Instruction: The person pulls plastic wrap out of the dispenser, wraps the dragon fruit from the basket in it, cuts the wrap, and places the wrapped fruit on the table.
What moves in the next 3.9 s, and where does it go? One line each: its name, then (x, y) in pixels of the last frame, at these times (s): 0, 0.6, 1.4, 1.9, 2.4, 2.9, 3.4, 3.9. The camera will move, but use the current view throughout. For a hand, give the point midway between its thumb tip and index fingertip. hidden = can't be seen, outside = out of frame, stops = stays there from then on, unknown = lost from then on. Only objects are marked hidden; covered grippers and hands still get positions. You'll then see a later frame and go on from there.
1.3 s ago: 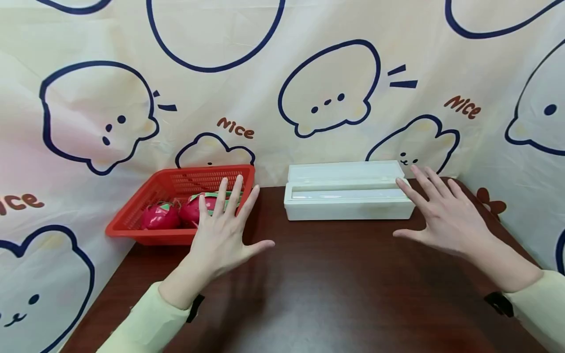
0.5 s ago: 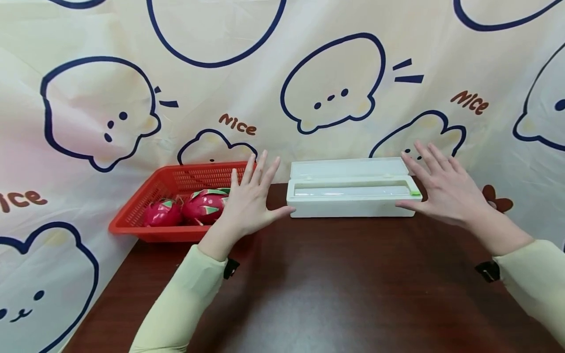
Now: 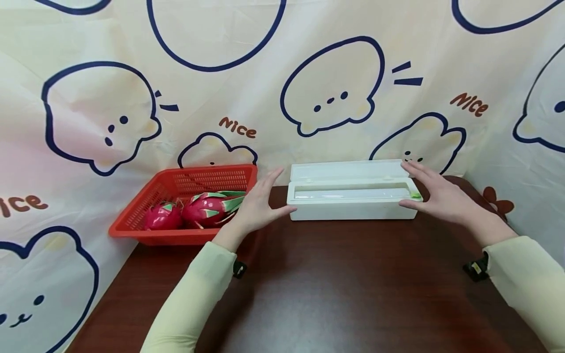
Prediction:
left hand: (286, 187) (302, 188) (304, 191) (304, 189) (303, 188) (303, 189) (302, 186) (302, 180)
right hand: (395, 183) (389, 187) (387, 190) (385, 188) (387, 186) (387, 182) (388, 180) (387, 173)

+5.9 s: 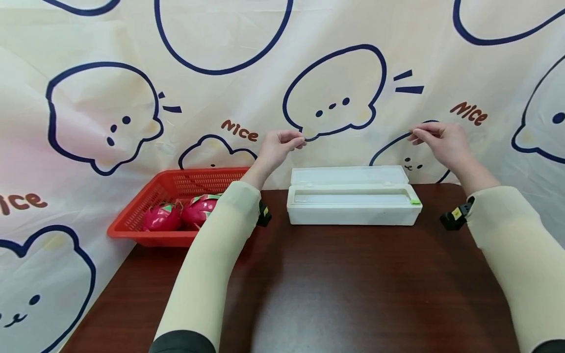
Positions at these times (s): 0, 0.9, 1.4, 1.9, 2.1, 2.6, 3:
clear plastic wrap sheet: (354, 169) (356, 158) (357, 152) (358, 148) (359, 146) (362, 141) (363, 137)
left hand: (298, 139) (297, 115) (297, 105) (296, 99) (296, 95) (295, 88) (294, 80)
right hand: (406, 130) (413, 105) (418, 93) (423, 87) (426, 82) (434, 73) (438, 65)

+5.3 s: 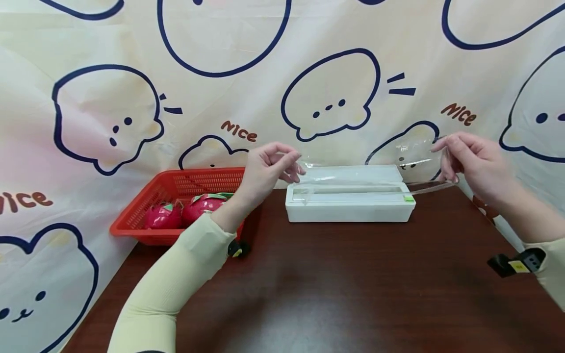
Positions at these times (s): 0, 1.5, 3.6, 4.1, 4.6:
clear plastic wrap sheet: (364, 175) (360, 250) (359, 261) (359, 260) (356, 258)
left hand: (295, 156) (310, 281) (303, 311) (305, 293) (307, 249)
right hand: (431, 146) (409, 268) unknown

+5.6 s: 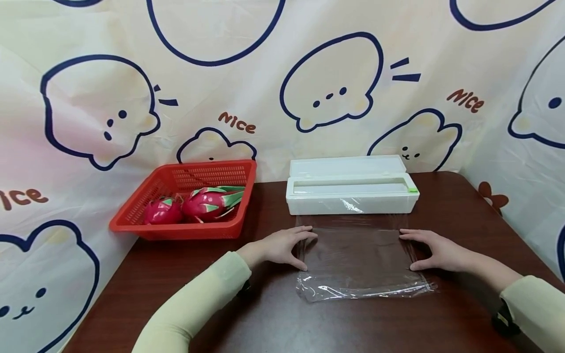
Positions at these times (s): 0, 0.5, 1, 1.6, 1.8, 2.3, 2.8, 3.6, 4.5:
left hand: (307, 252) (307, 254) (306, 253) (299, 245) (293, 238) (241, 188) (214, 173) (201, 190) (209, 201)

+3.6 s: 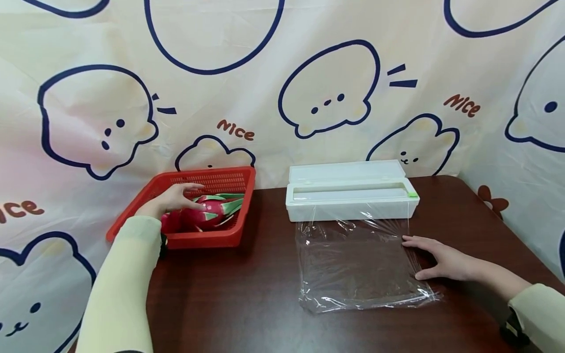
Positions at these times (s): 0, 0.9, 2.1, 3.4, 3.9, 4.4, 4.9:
large pink dragon fruit with long green leaves: (209, 211) (211, 209) (210, 200) (245, 166) (294, 184) (324, 204) (350, 222)
left hand: (200, 197) (207, 208) (202, 201) (238, 164) (285, 183) (315, 203) (339, 221)

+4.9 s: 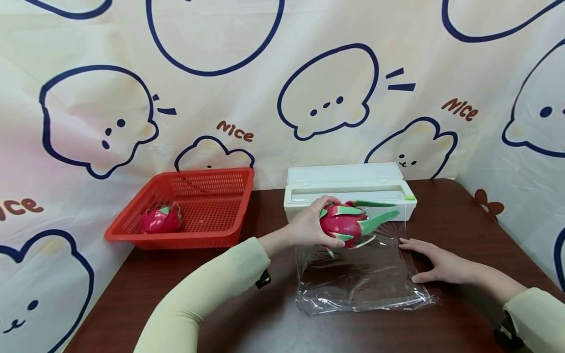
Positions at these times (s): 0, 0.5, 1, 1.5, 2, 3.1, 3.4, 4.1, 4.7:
large pink dragon fruit with long green leaves: (347, 224) (352, 233) (354, 239) (353, 239) (353, 238) (348, 238) stops
left hand: (337, 223) (340, 232) (342, 238) (347, 237) (345, 233) (303, 257) (305, 279) (305, 305) (298, 287)
right hand: (399, 262) (399, 261) (399, 261) (399, 261) (404, 262) (403, 273) (404, 287) (413, 298) (418, 287)

